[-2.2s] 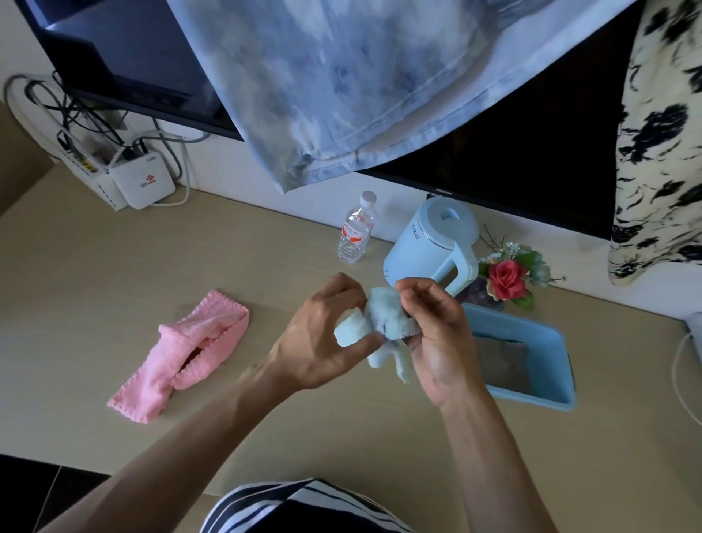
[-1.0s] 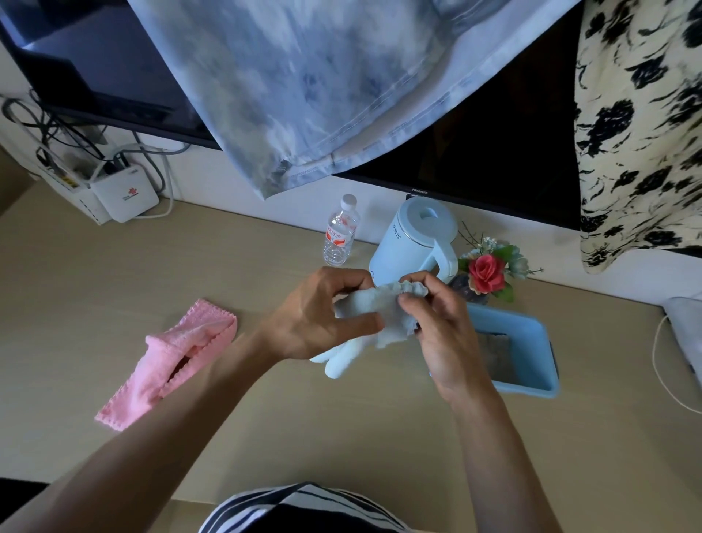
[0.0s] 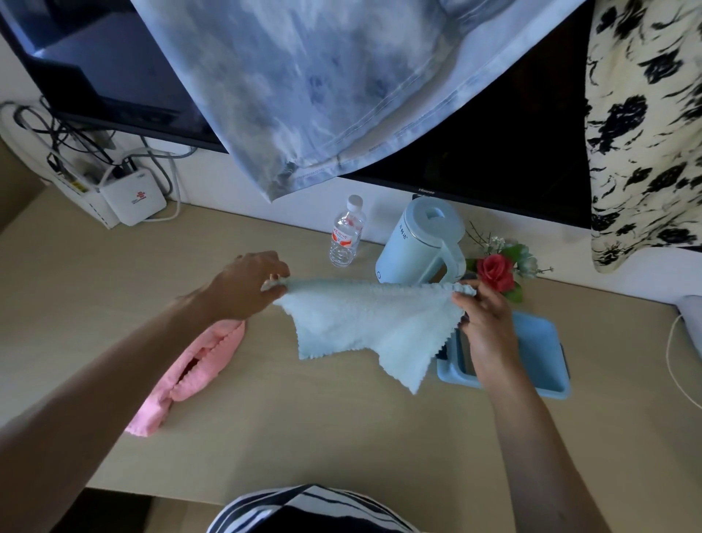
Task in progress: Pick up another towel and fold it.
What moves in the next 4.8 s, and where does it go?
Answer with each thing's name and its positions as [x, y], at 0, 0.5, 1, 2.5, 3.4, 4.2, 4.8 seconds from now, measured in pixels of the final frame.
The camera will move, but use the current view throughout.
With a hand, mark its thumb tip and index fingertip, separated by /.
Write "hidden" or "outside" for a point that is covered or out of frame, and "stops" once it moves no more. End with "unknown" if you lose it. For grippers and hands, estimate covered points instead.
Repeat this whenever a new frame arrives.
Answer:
light blue towel: [367, 321] [351, 325] [334, 412] [341, 389] [346, 388] [348, 415] [346, 411]
left hand: [286, 284]/[286, 278] [261, 320]/[266, 312] [267, 410]/[268, 411] [328, 411]/[337, 362] [316, 491]/[333, 437] [329, 431]/[320, 414] [345, 434]/[341, 390]
right hand: [448, 290]/[449, 287] [449, 339]/[449, 342] [411, 430]/[412, 438] [363, 452]/[377, 407] [362, 450]/[367, 450] [370, 399]/[379, 408] [347, 421]/[359, 385]

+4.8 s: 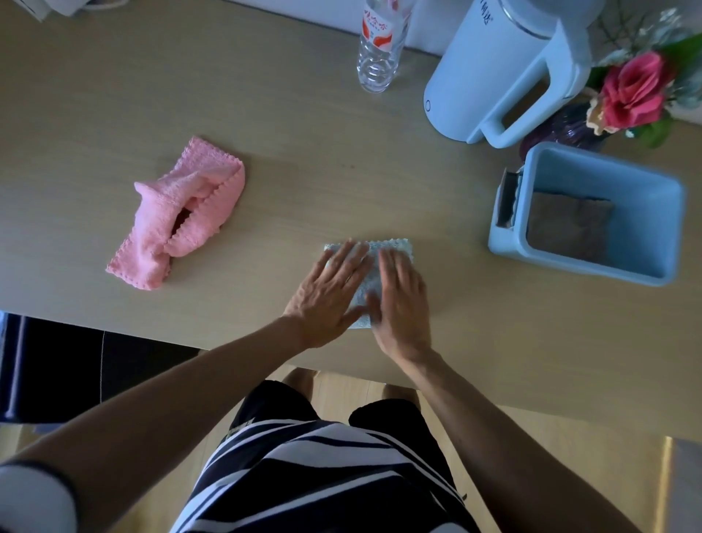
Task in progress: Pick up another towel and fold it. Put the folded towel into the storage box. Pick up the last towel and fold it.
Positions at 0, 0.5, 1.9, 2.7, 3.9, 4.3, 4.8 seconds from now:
light blue towel: [370, 280] [372, 286] outside [590, 224] [578, 224] stops
left hand: [367, 304]/[365, 256] [356, 287]/[353, 250] [640, 226]/[681, 164] [563, 241]/[566, 207] [607, 222]/[597, 196] [423, 239]/[415, 219] [234, 244]/[216, 221]
right hand: [371, 290]/[387, 252] [382, 310]/[411, 273] outside [624, 223]/[621, 202] [641, 198]/[670, 171] [456, 209]/[485, 170] [302, 248]/[321, 200]

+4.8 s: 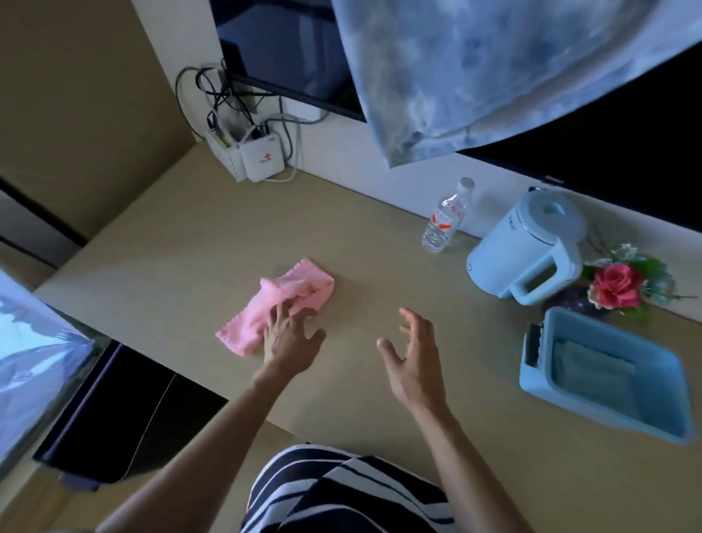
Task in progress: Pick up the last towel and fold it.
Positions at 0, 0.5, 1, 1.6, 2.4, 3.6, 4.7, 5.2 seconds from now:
pink towel: [274, 304] [274, 305] [360, 325] [397, 326] [394, 346] [410, 327] [390, 359] [391, 357]
left hand: [323, 332]/[313, 313] [307, 320]/[304, 313] [349, 288]/[388, 256] [413, 299]/[440, 255] [399, 305]/[412, 300] [346, 318]/[343, 318] [353, 303]/[355, 303] [381, 366]/[385, 330]
right hand: [381, 341]/[400, 312] [377, 347]/[395, 317] [372, 321]/[384, 272] [400, 348]/[396, 306] [437, 356]/[433, 345] [475, 389]/[470, 377] [461, 352]/[459, 357] [398, 381]/[420, 343]

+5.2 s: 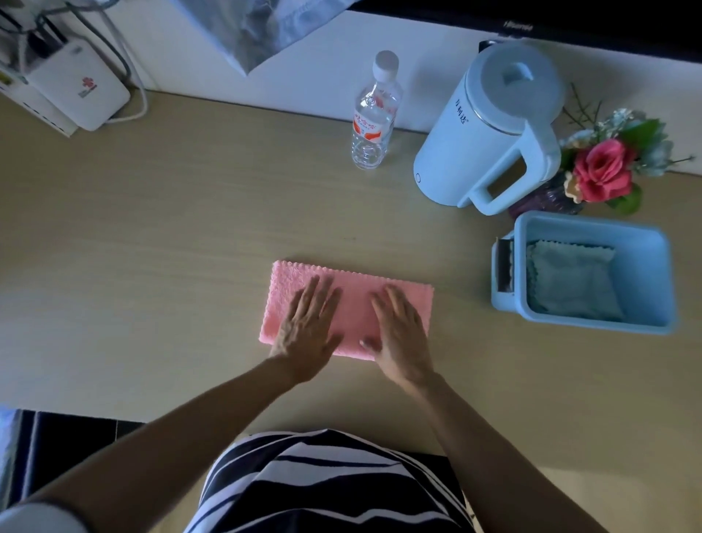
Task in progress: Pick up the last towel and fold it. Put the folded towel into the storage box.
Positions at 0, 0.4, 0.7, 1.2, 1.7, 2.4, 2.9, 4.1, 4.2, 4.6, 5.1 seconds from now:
pink towel: [349, 311] [353, 307] [357, 312] [356, 308] [350, 340] [344, 328] [343, 327] [437, 298] [485, 288] [656, 282] [587, 275]
left hand: [338, 332]/[332, 289] [338, 324]/[334, 278] [334, 288]/[359, 260] [325, 399]/[342, 339] [335, 355]/[338, 357] [309, 320]/[301, 309] [342, 352]/[337, 307] [434, 305]/[416, 264] [485, 296]/[461, 255] [625, 289]/[642, 247] [573, 296]/[571, 255]
right hand: [360, 343]/[376, 293] [384, 352]/[400, 305] [367, 373]/[362, 339] [372, 368]/[368, 356] [374, 375]/[378, 351] [379, 326]/[380, 320] [352, 352]/[357, 314] [452, 310]/[504, 243] [504, 302]/[567, 225] [682, 294]/[682, 261] [623, 282]/[612, 251]

